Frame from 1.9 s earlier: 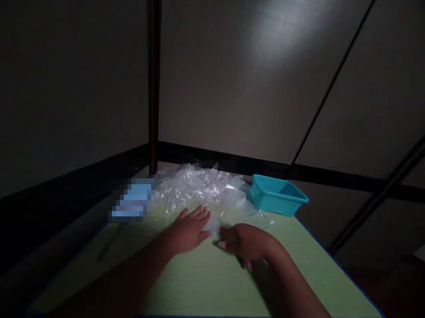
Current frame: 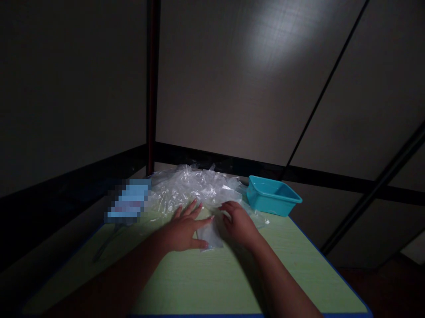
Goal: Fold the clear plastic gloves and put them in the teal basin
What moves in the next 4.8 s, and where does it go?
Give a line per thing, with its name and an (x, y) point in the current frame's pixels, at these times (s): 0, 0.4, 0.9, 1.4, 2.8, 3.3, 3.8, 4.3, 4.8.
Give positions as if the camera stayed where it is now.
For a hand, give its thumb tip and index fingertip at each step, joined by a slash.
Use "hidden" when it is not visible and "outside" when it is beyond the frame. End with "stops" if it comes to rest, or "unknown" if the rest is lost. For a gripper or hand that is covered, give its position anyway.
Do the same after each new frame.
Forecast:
clear plastic glove: (211, 234) (211, 238) (211, 238) (211, 239) (207, 233) (205, 230) (207, 222) (209, 222) (210, 216)
left hand: (206, 249)/(212, 218) (210, 238)/(215, 215) (208, 254)/(213, 218) unknown
right hand: (224, 217)/(219, 210) (226, 225)/(225, 234) (221, 231)/(223, 238) (219, 236)/(226, 245) (215, 231)/(220, 233) (213, 233)/(219, 236) (215, 224)/(220, 228) (217, 218)/(222, 221) (218, 212)/(221, 216)

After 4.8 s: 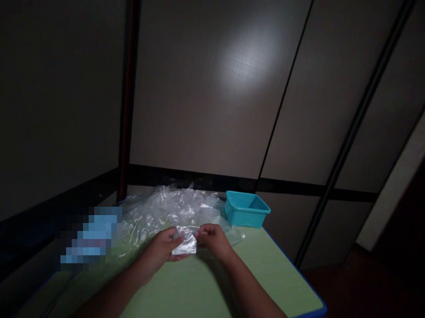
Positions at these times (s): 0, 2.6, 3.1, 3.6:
left hand: (188, 235)/(188, 235) (181, 240)/(180, 245) (176, 245)/(178, 236) (172, 252)/(179, 230)

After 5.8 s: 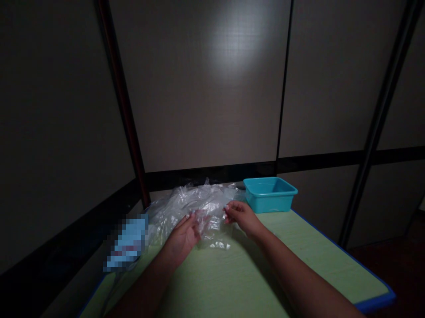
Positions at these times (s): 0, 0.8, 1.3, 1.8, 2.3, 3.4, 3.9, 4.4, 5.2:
clear plastic glove: (211, 225) (216, 222) (212, 224) (205, 228) (215, 234) (208, 232) (212, 224) (214, 241) (219, 247)
left hand: (197, 214)/(201, 210) (197, 217)/(197, 223) (186, 210)/(187, 221) (175, 210)/(179, 211) (203, 223)/(201, 219) (194, 215)/(192, 219) (191, 213)/(188, 214) (191, 214)/(190, 216) (208, 240)/(210, 224)
right hand: (225, 206)/(226, 213) (233, 202)/(234, 206) (230, 210)/(233, 213) (230, 205)/(232, 209) (231, 204)/(228, 207) (227, 214)/(230, 219) (235, 201)/(234, 205) (233, 217)/(233, 218) (240, 212)/(244, 216)

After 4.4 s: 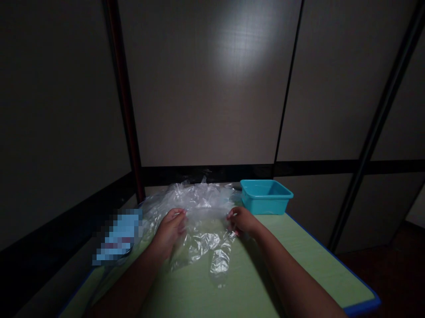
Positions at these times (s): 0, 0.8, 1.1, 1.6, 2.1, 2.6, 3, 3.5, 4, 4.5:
clear plastic glove: (207, 240) (212, 246) (214, 248) (217, 263) (219, 263) (216, 259) (218, 260) (219, 260) (214, 253) (208, 255)
left hand: (187, 212)/(185, 214) (202, 238)/(205, 223) (205, 257)/(208, 225) (207, 267)/(208, 224) (207, 271)/(211, 229) (209, 258)/(210, 228) (209, 267)/(210, 230) (211, 268)/(217, 241) (206, 258)/(210, 235) (200, 243)/(206, 227)
right hand: (228, 217)/(227, 218) (235, 212)/(238, 216) (224, 215)/(225, 206) (215, 246)/(215, 222) (219, 230)/(220, 213) unknown

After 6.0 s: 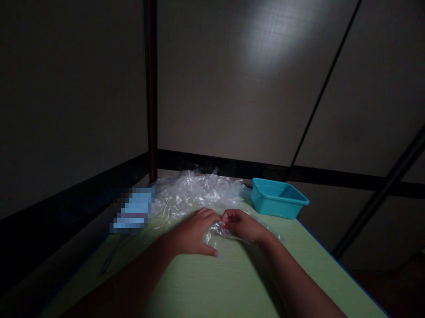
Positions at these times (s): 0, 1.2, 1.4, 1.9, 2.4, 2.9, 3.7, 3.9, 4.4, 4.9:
clear plastic glove: (219, 236) (225, 241) (225, 239) (221, 239) (220, 242) (219, 241) (221, 242) (221, 243) (223, 248) (219, 248)
left hand: (217, 259)/(224, 224) (224, 262)/(227, 245) (224, 249)/(224, 250) (222, 231)/(217, 240) (213, 233)/(215, 231) (210, 225)/(212, 221) (218, 229)/(220, 221) (224, 248)/(226, 227) (220, 266)/(227, 230) (222, 227)/(223, 218)
right hand: (220, 225)/(225, 226) (219, 223)/(222, 228) (218, 223)/(223, 228) (226, 243)/(232, 244) (236, 260)/(233, 256) (237, 262)/(237, 258) (230, 245)/(235, 244) (231, 251)/(235, 254) (235, 269)/(237, 264) (225, 237)/(232, 249)

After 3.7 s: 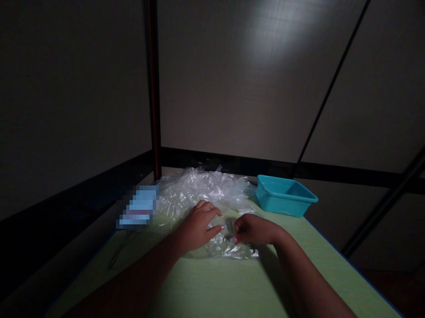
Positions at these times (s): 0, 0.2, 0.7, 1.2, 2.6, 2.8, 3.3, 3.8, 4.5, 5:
clear plastic glove: (226, 240) (226, 241) (228, 246) (224, 246) (219, 247) (219, 247) (220, 249) (219, 250) (220, 251) (221, 254)
left hand: (222, 227)/(224, 218) (228, 246)/(230, 225) (225, 264)/(231, 228) (227, 225)/(228, 216) (196, 188)/(213, 203) (194, 187)/(210, 203) (197, 188)/(200, 205) (205, 193)/(200, 214) (213, 200)/(218, 224) (218, 208)/(226, 232)
right hand: (235, 243)/(240, 242) (236, 249)/(240, 252) (240, 267)/(242, 262) (230, 235)/(238, 247) (224, 250)/(233, 268) (224, 252)/(236, 269) (231, 254)/(237, 268) (240, 256)/(232, 267) (238, 256)/(233, 266) (237, 254)/(231, 265)

